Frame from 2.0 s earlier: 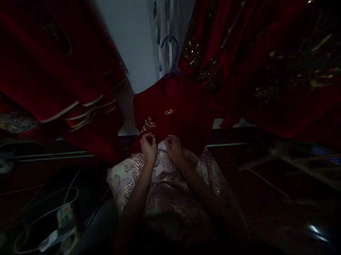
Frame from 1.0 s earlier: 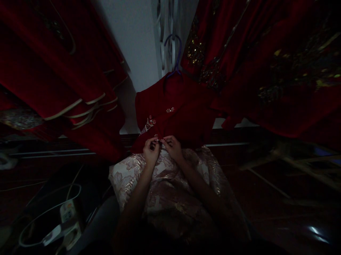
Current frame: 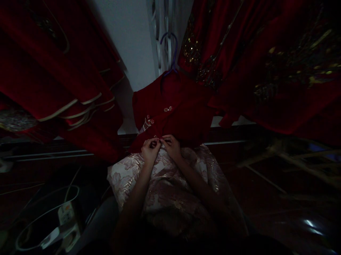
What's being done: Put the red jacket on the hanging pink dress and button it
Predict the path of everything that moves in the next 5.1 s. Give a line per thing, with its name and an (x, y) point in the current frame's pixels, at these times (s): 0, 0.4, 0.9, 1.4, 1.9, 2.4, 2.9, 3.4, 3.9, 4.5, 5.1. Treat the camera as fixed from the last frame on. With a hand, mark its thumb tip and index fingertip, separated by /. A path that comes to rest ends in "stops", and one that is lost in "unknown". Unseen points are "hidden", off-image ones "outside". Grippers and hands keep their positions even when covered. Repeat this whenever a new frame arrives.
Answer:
red jacket with jeweled buttons: (170, 111) (171, 111) (171, 111) (171, 111) (171, 111) (171, 111) (171, 111) (172, 111) (173, 112) (176, 112) (181, 106)
left hand: (158, 142)/(158, 140) (158, 141)/(157, 138) (159, 141)/(157, 138) (160, 140)/(157, 139) (159, 140)/(156, 139) (158, 140)/(156, 140) (159, 139)/(159, 139) (151, 122)/(152, 122) (157, 121)/(159, 121) (171, 114)/(170, 109) (172, 111)/(172, 112)
right hand: (162, 140)/(163, 138) (162, 138)/(163, 137) (166, 140)/(164, 136) (165, 140)/(162, 137) (165, 140)/(163, 138) (165, 140)/(163, 137) (165, 144)/(165, 139) (167, 144)/(168, 140) (167, 145)/(168, 142) (168, 145)/(167, 143) (169, 124)/(172, 119)

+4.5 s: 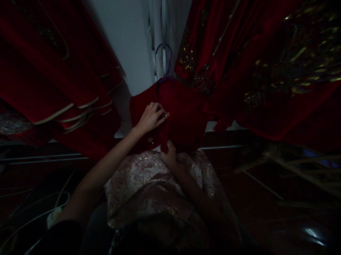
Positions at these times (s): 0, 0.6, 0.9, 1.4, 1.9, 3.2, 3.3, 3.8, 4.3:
red jacket with jeweled buttons: (170, 118) (173, 112) (177, 114) (167, 97) (171, 113) (128, 139) stops
pink brocade dress: (163, 187) (163, 187) (163, 187) (163, 187) (163, 187) (164, 175) (165, 176) (168, 177) (170, 181)
purple clothes hanger: (167, 76) (167, 76) (167, 76) (167, 76) (167, 76) (167, 76) (167, 76) (170, 83) (165, 86)
left hand: (166, 118)/(166, 114) (167, 116)/(167, 117) (156, 111)/(157, 108) (128, 102)/(129, 96) (133, 132)/(132, 131) (137, 116)/(134, 121) (142, 119)/(140, 122) (175, 123)/(175, 121) (172, 133)/(173, 130)
right hand: (163, 149)/(162, 147) (163, 129)/(167, 124) (154, 104)/(170, 101) (197, 95)/(198, 100) (204, 100)/(205, 108) (214, 109)/(214, 110) (210, 114)/(211, 115) (215, 120)/(214, 120) (226, 117)/(226, 117)

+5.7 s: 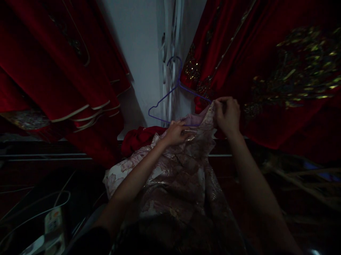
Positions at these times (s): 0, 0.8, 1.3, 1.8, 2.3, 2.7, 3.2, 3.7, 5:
red jacket with jeweled buttons: (139, 139) (139, 139) (139, 139) (139, 139) (137, 141) (138, 137) (137, 135) (146, 114) (147, 118)
left hand: (192, 135)/(192, 132) (140, 115)/(138, 115) (143, 117)/(142, 118) (156, 100)/(155, 100) (148, 126)/(146, 126) (146, 123)/(146, 125) (144, 118)/(142, 119) (157, 84)/(154, 88) (159, 92)/(158, 99)
right hand: (218, 102)/(217, 101) (211, 99)/(210, 105) (210, 99)/(210, 105) (209, 101)/(208, 107) (209, 101)/(208, 107) (209, 101)/(208, 107) (209, 100)/(208, 106) (210, 102)/(209, 106) (183, 96)/(186, 109)

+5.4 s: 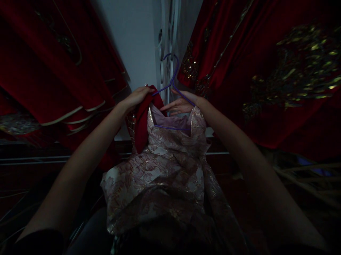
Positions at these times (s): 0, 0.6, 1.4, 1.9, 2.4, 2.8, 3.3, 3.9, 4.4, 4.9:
red jacket with jeweled buttons: (142, 119) (136, 122) (166, 104) (173, 108) (175, 110) (176, 110) (177, 110) (175, 106) (172, 110) (172, 113)
left hand: (153, 89)/(156, 94) (153, 91)/(154, 91) (148, 95)/(148, 94) (152, 101)/(150, 98) (154, 103)/(151, 100) (152, 103)/(150, 99) (155, 106)/(152, 102) (139, 107)/(140, 103) (164, 122)/(163, 121) (169, 126)/(168, 118)
right hand: (169, 92)/(163, 110) (167, 115)/(170, 113) (182, 100)/(180, 98) (224, 111)/(221, 107) (217, 111)/(215, 101) (239, 115)/(232, 110) (202, 110)/(203, 107) (197, 124)/(202, 115) (170, 116)/(173, 119) (170, 126)/(174, 118)

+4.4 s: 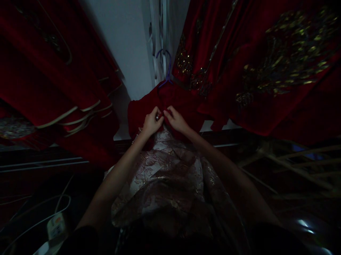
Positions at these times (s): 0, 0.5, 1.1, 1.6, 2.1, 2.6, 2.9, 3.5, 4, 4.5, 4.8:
red jacket with jeweled buttons: (166, 105) (167, 108) (166, 111) (166, 111) (166, 111) (167, 111) (167, 112) (168, 116) (170, 114) (168, 117) (168, 117)
left hand: (160, 117)/(159, 116) (166, 121)/(164, 114) (163, 121)/(163, 120) (164, 124)/(165, 121) (167, 123)/(166, 122) (167, 123)/(166, 124) (168, 123)/(167, 120) (178, 140)/(177, 138) (162, 119)/(168, 122) (187, 153)/(188, 144) (189, 146)/(188, 142)
right hand: (166, 111)/(168, 114) (166, 121)/(170, 113) (168, 120)/(168, 116) (170, 120)/(166, 116) (169, 121)/(167, 114) (168, 121)/(166, 114) (168, 129)/(171, 114) (188, 135)/(186, 129) (191, 127)/(188, 119) (187, 129)/(181, 126) (191, 128)/(183, 127)

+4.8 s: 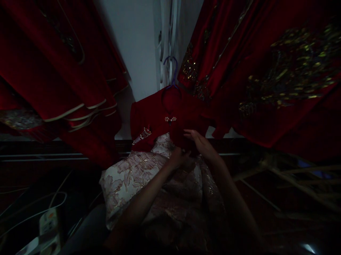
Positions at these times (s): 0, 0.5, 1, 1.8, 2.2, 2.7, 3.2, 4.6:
left hand: (189, 151)/(189, 147) (181, 145)/(178, 144) (166, 136)/(169, 137) (149, 130)/(146, 127) (148, 127)/(147, 125) (149, 128)/(148, 125) (149, 133)/(147, 129) (151, 148)/(147, 145)
right hand: (193, 133)/(185, 131) (193, 129)/(186, 127) (176, 142)/(176, 134) (165, 134)/(164, 127) (150, 127)/(151, 124) (151, 126)/(150, 123) (155, 127)/(152, 124) (162, 145)/(164, 145)

